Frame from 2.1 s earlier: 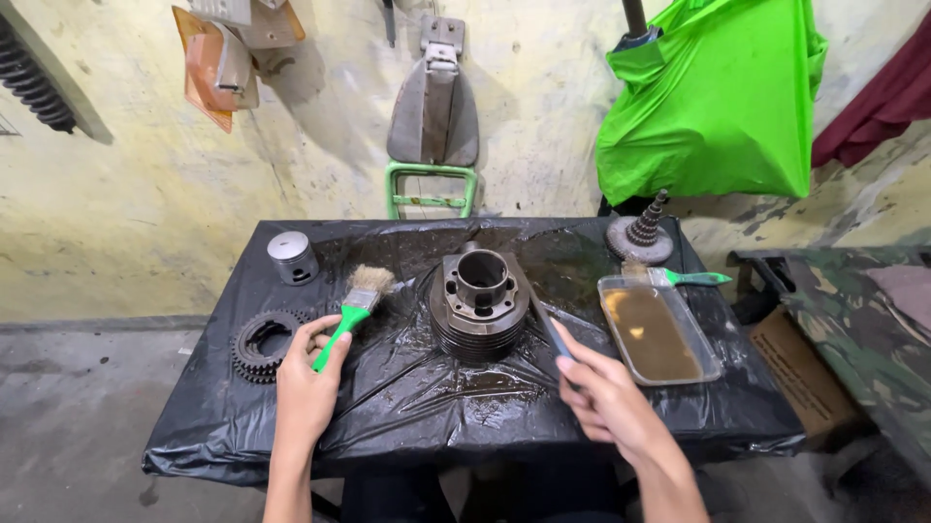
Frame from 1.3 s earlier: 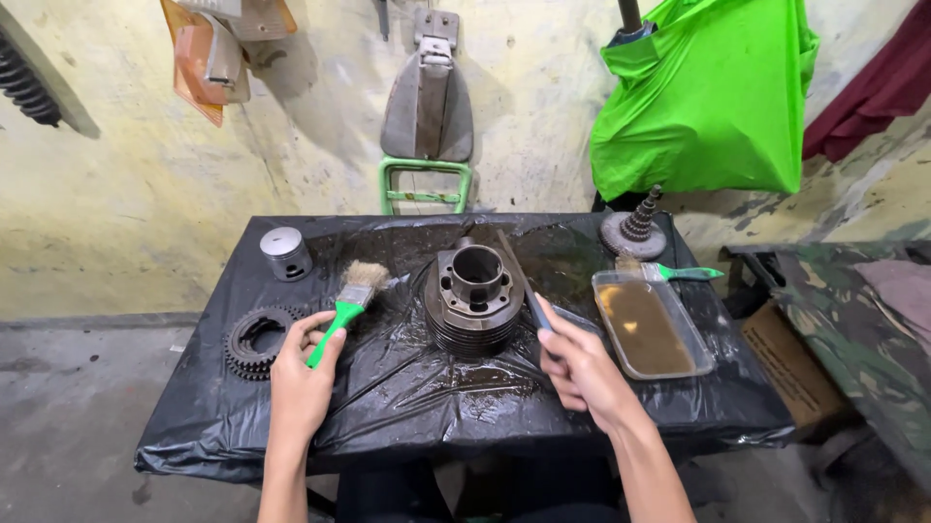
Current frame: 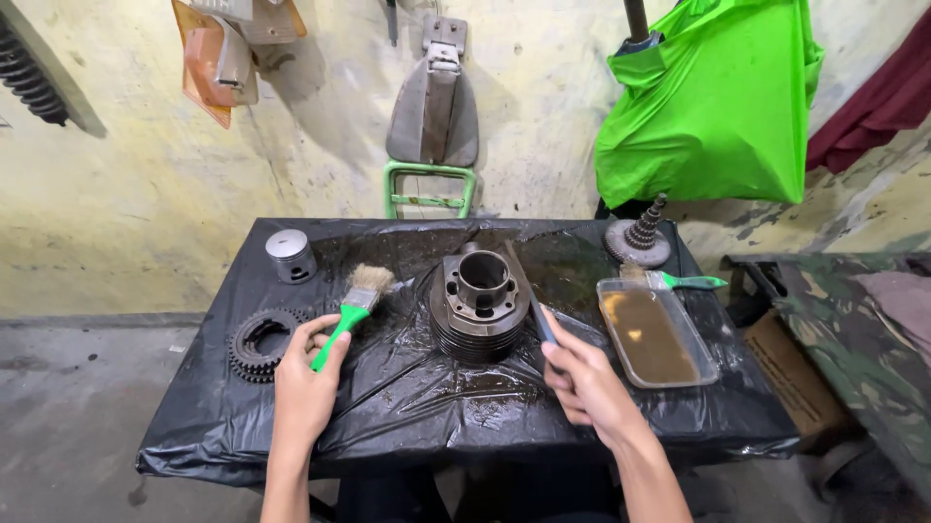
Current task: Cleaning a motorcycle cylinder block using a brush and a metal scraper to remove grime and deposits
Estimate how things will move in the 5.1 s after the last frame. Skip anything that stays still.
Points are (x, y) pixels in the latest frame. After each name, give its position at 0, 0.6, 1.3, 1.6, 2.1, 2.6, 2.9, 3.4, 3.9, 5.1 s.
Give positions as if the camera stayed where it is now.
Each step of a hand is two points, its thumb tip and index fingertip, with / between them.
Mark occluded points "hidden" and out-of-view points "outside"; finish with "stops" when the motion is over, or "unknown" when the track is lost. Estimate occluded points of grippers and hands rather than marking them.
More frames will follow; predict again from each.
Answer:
long metal scraper blade: (531, 298) (529, 297) (534, 307) (545, 348) (551, 358) (541, 329) (539, 320) (555, 365) (547, 343) (539, 326)
right hand: (544, 345)/(544, 304) (541, 346)/(540, 303) (541, 360)/(543, 318) (555, 400)/(554, 352) (564, 408)/(556, 358) (550, 386)/(547, 340) (549, 369)/(546, 326) (569, 422)/(561, 370) (560, 394)/(556, 345) (551, 383)/(547, 338)

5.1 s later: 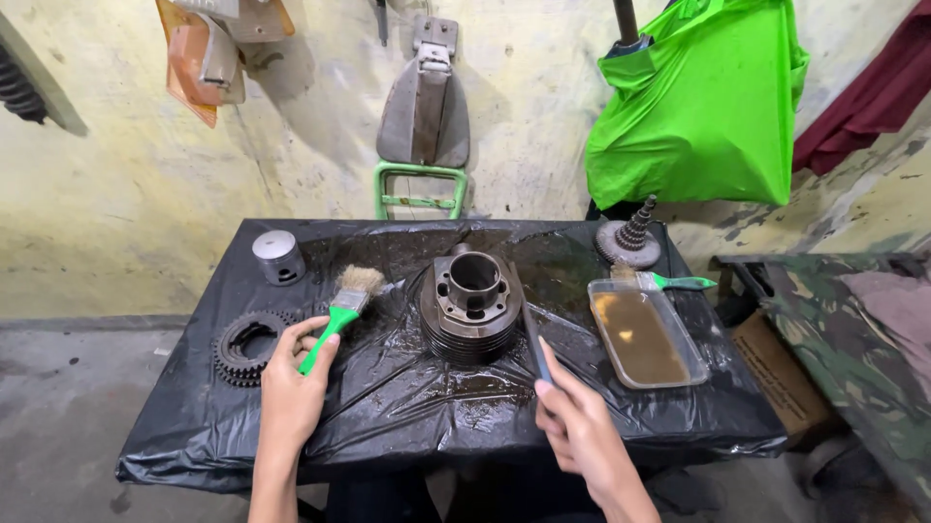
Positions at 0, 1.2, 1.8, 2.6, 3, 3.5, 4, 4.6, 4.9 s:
long metal scraper blade: (528, 325) (661, 345) (685, 340) (534, 354) (519, 289) (527, 321) (528, 332) (538, 384) (531, 322)
right hand: (540, 383)/(536, 337) (695, 416)/(686, 369) (727, 415)/(716, 368) (543, 413)/(544, 364) (534, 341)/(528, 307) (528, 385)/(538, 339) (529, 400)/(538, 349) (547, 472)/(551, 410) (540, 388)/(542, 339)

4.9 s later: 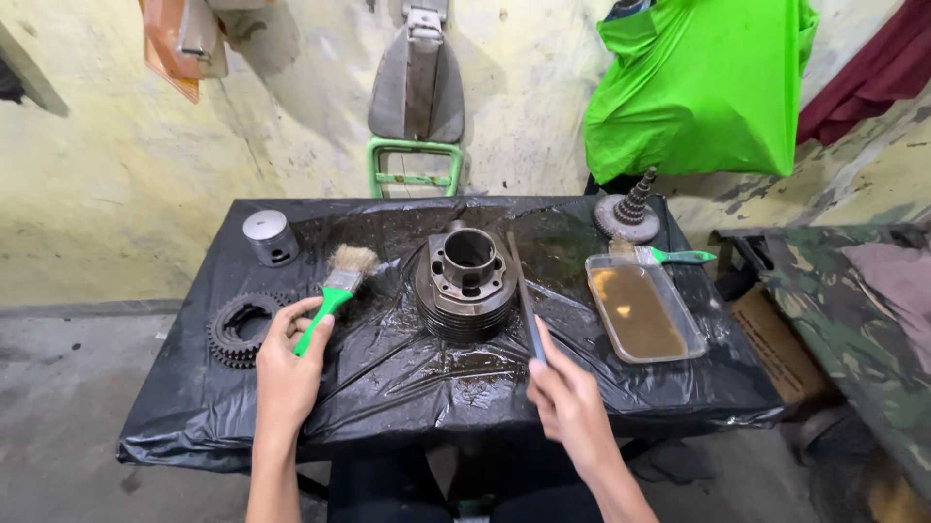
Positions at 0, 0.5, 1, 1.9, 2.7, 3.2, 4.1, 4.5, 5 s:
long metal scraper blade: (525, 298) (529, 323) (533, 318) (528, 295) (517, 267) (531, 300) (519, 275) (524, 287) (540, 322)
right hand: (534, 364)/(537, 315) (542, 393)/(544, 341) (545, 382)/(542, 329) (547, 351)/(544, 305) (527, 323)/(528, 279) (550, 364)/(545, 313) (530, 333)/(530, 286) (541, 343)/(537, 297) (559, 386)/(552, 331)

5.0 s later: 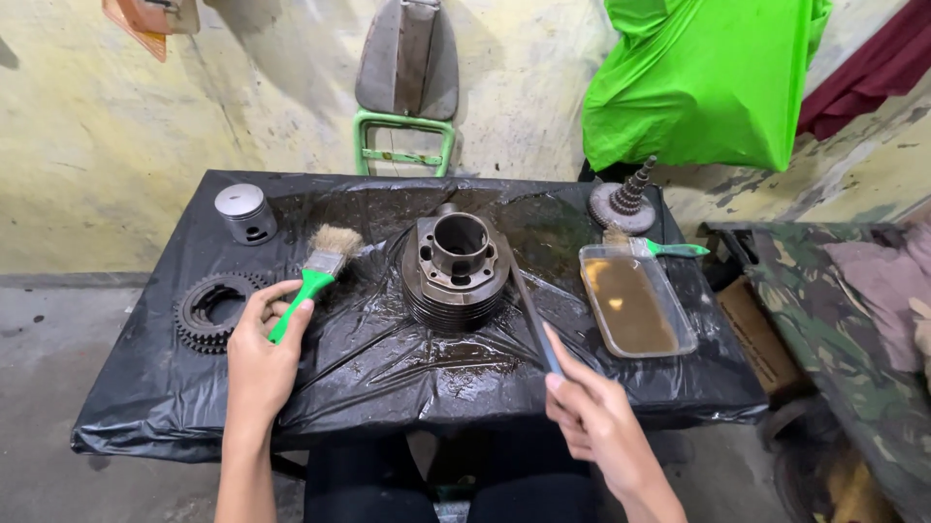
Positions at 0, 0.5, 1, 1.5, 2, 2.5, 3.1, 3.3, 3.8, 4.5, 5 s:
long metal scraper blade: (532, 311) (518, 282) (519, 282) (530, 310) (522, 297) (511, 254) (512, 252) (522, 285) (513, 253) (516, 281) (511, 267)
right hand: (549, 378)/(544, 320) (534, 351)/(531, 299) (534, 343)/(531, 294) (549, 379)/(540, 324) (532, 374)/(532, 314) (539, 310)/(528, 271) (524, 310)/(518, 269) (535, 356)/(532, 300) (530, 310)/(525, 266) (519, 341)/(520, 295) (516, 318)/(519, 277)

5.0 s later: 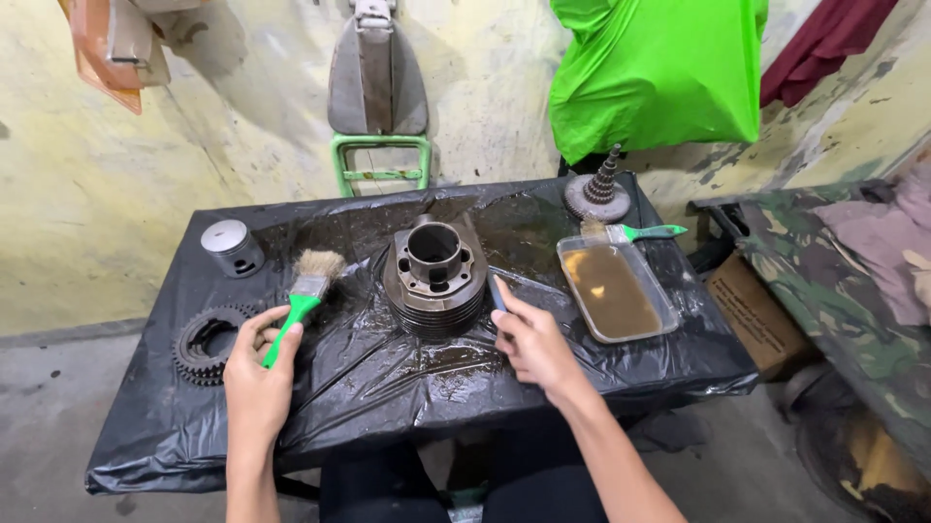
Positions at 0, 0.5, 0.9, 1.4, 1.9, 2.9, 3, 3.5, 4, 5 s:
long metal scraper blade: (486, 266) (488, 293) (477, 312) (482, 302) (476, 309) (460, 328) (475, 300) (484, 285) (479, 315) (467, 337)
right hand: (495, 315)/(497, 275) (466, 353)/(499, 305) (433, 376)/(482, 324) (433, 362)/(487, 313) (431, 375)/(486, 321) (403, 401)/(465, 344) (424, 367)/(480, 314) (459, 348)/(491, 300) (452, 380)/(488, 324) (421, 413)/(472, 351)

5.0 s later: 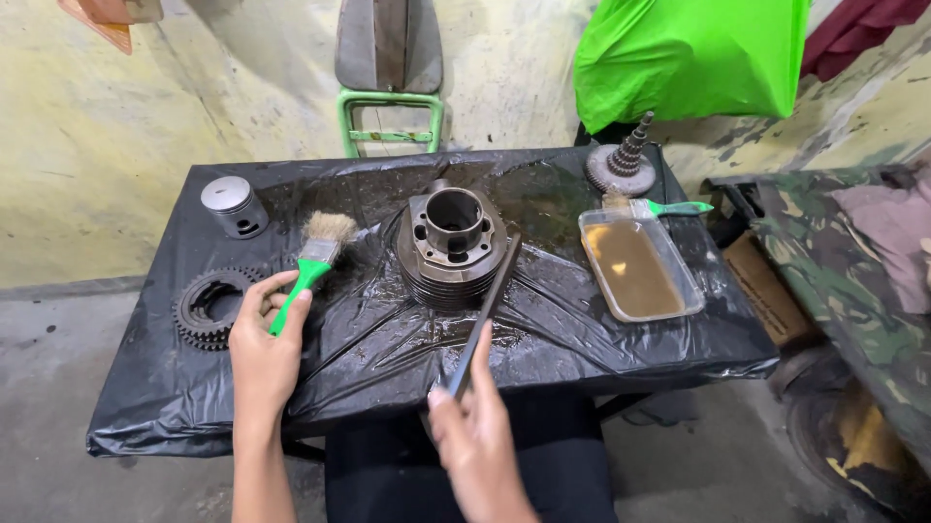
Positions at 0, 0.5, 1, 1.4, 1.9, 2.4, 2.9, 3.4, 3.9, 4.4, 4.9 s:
long metal scraper blade: (487, 312) (503, 305) (521, 319) (507, 238) (512, 256) (531, 312) (522, 299) (510, 252) (511, 262) (535, 313) (496, 246)
right hand: (438, 390)/(491, 326) (480, 393)/(510, 319) (527, 397)/(525, 317) (524, 304)/(516, 241) (522, 321)/(516, 257) (544, 388)/(536, 312) (534, 370)/(529, 297) (522, 316)/(517, 252) (520, 325)/(520, 261) (549, 377)/(540, 307) (518, 322)/(507, 255)

